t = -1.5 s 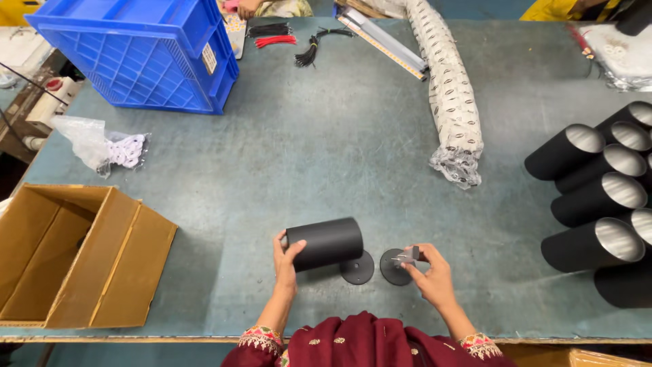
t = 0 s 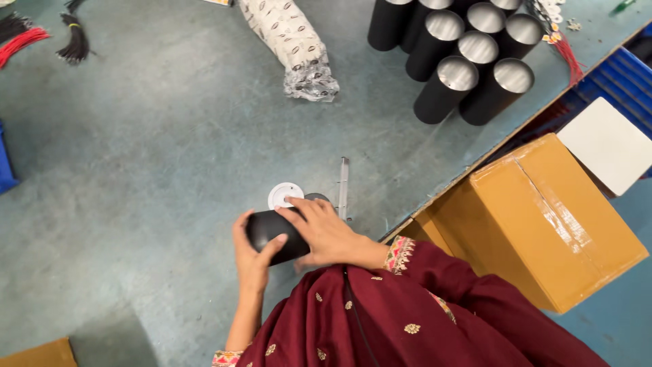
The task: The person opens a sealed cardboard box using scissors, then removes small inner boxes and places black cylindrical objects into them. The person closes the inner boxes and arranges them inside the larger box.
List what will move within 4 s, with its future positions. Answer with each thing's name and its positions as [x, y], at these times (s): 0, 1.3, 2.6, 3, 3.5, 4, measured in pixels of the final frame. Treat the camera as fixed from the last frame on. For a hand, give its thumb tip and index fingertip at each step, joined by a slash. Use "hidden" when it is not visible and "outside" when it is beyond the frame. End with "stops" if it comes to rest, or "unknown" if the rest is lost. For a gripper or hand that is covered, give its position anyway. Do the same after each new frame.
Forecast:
black round disc: [291, 229] [291, 229] [300, 206] [296, 214] [236, 274] outside
black round disc: [318, 200] [318, 200] [314, 179] [293, 212] [228, 282] outside
white round disc: [286, 198] [286, 198] [305, 184] [279, 221] [175, 342] outside
left hand: [281, 235]/[250, 207] [274, 243]/[261, 237] [272, 209]/[280, 206] [262, 226]/[283, 207] [176, 324]/[183, 287] outside
right hand: [297, 267]/[283, 206] [335, 144]/[341, 124] [312, 200]/[293, 168] [294, 230]/[256, 201] [224, 309]/[190, 266] [201, 288]/[191, 278]

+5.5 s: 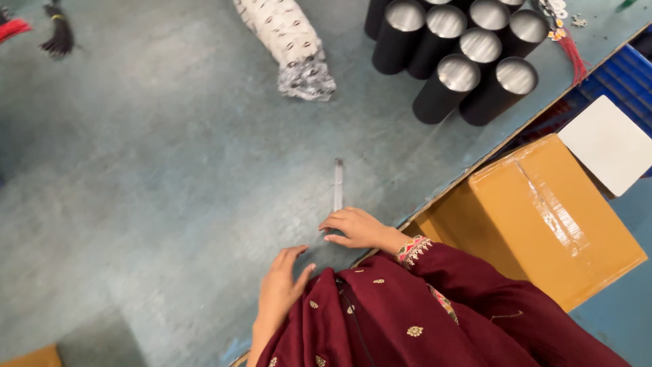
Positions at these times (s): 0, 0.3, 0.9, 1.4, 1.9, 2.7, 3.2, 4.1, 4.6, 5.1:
large taped cardboard box: [550, 222] [550, 222] [550, 222] [550, 222] [550, 222] [556, 224] [554, 239] [529, 255] [547, 255] [539, 241]
left hand: [312, 266]/[304, 246] [336, 263]/[324, 242] [317, 251]/[314, 237] [328, 280]/[320, 262] [333, 297]/[307, 279] [359, 315]/[359, 302] [360, 309]/[359, 299] [384, 297]/[387, 288] [426, 276]/[425, 271] [496, 258]/[495, 240]
right hand: [328, 239]/[323, 228] [358, 227]/[349, 206] [366, 221]/[357, 210] [356, 235]/[350, 216] [395, 322]/[398, 318] [459, 190]/[470, 175] [449, 218]/[458, 213] [598, 315]/[608, 317] outside [613, 217]/[622, 221]

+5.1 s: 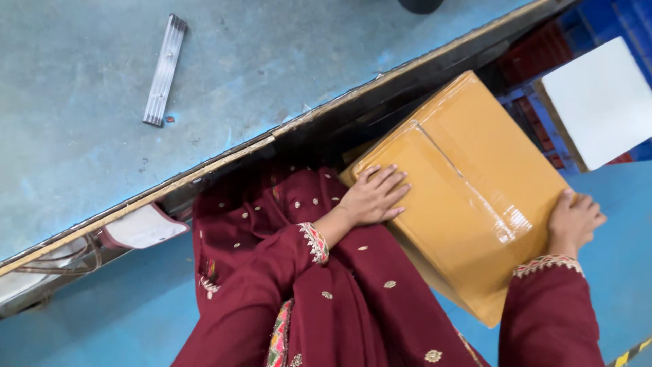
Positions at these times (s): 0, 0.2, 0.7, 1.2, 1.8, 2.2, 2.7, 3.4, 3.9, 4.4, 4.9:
large taped cardboard box: [464, 194] [458, 193] [452, 200] [441, 192] stops
orange and green scissors: hidden hidden hidden hidden hidden hidden hidden [364, 146] [446, 181] [435, 160] [422, 161]
left hand: [403, 207]/[407, 184] [393, 206]/[402, 184] [378, 194]/[389, 172] [145, 166]/[115, 154] [180, 144]/[151, 126] [179, 140]/[150, 127] [166, 147]/[134, 132] [155, 154]/[121, 144] [143, 165]/[119, 153] [141, 168]/[119, 159] [139, 167]/[114, 158]
right hand: [568, 179]/[579, 187] [566, 183]/[575, 192] [547, 220]/[566, 234] [309, 150]/[305, 148] [227, 89]/[227, 80] [215, 91]/[215, 81] [295, 124]/[296, 113] [407, 130]/[405, 119] [476, 159]/[484, 152] [469, 159]/[488, 148] [441, 176]/[455, 163]

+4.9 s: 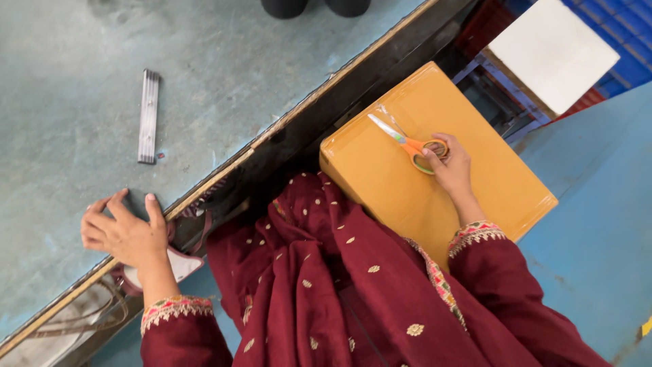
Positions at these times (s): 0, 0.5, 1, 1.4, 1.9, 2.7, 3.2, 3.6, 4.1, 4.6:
orange and green scissors: [405, 142] [406, 148] [434, 147] [420, 144] [415, 137] [436, 158] [428, 161] [425, 155] [358, 204] [362, 198]
left hand: [152, 204]/[129, 200] [148, 213]/[126, 206] [146, 213]/[128, 208] [150, 213]/[132, 208] [150, 213]/[132, 208] [150, 214]/[133, 208] [149, 215]/[132, 208] [150, 194]/[129, 190] [316, 182]/[323, 183] [326, 176]/[332, 177]
right hand: [427, 151]/[436, 135] [435, 150]/[443, 146] [443, 124]/[457, 112] [419, 124]/[427, 105] [415, 120]/[420, 115] [436, 165]/[439, 162] [421, 165]/[423, 154] [429, 155]/[413, 151] [389, 195]/[366, 189] [385, 184]/[380, 183]

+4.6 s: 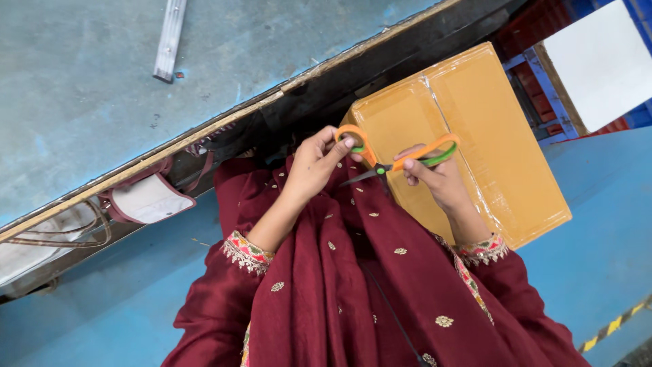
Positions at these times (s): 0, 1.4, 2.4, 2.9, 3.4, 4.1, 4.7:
orange and green scissors: [381, 170] [402, 133] [392, 157] [437, 120] [453, 89] [441, 76] [475, 161]
left hand: [352, 139]/[356, 142] [351, 87]/[362, 97] [351, 104]/[363, 120] [298, 155]/[308, 157] [296, 173]/[301, 169] [292, 173]/[297, 168] [290, 177]/[298, 172]
right hand: [407, 161]/[401, 160] [462, 105]/[464, 106] [410, 160]/[410, 163] [443, 133]/[448, 134] [454, 99]/[467, 98] [463, 88]/[452, 82] [503, 180]/[495, 172]

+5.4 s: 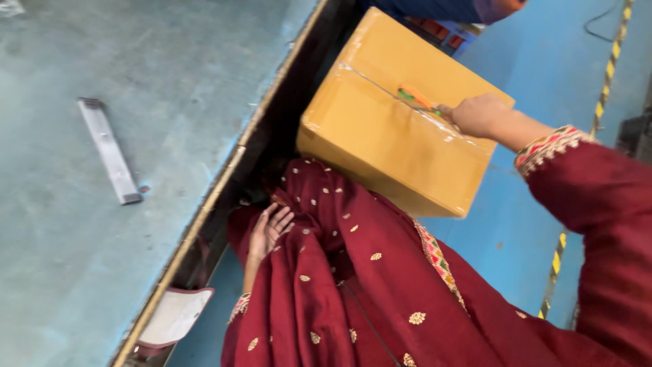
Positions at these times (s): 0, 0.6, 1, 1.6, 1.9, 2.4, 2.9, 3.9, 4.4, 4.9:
orange and green scissors: [432, 109] [475, 140] [501, 160] [549, 211] [574, 240] [520, 172] [522, 156] [518, 163] [477, 215] [569, 210]
left hand: [264, 201]/[280, 190] [267, 213]/[269, 205] [267, 213]/[269, 206] [259, 217]/[264, 207] [263, 209]/[269, 201] [288, 210]/[290, 202] [274, 213]/[277, 206] [286, 207]/[290, 200] [282, 209]/[285, 202] [281, 214]/[284, 206]
right hand: [449, 118]/[445, 114] [508, 153]/[480, 136] [537, 179]/[510, 160] [563, 207]/[545, 188] [573, 251]/[572, 241] [524, 175]/[510, 181] [523, 157]/[524, 161] [519, 166]/[519, 168] [481, 221]/[482, 220] [575, 218]/[572, 218]

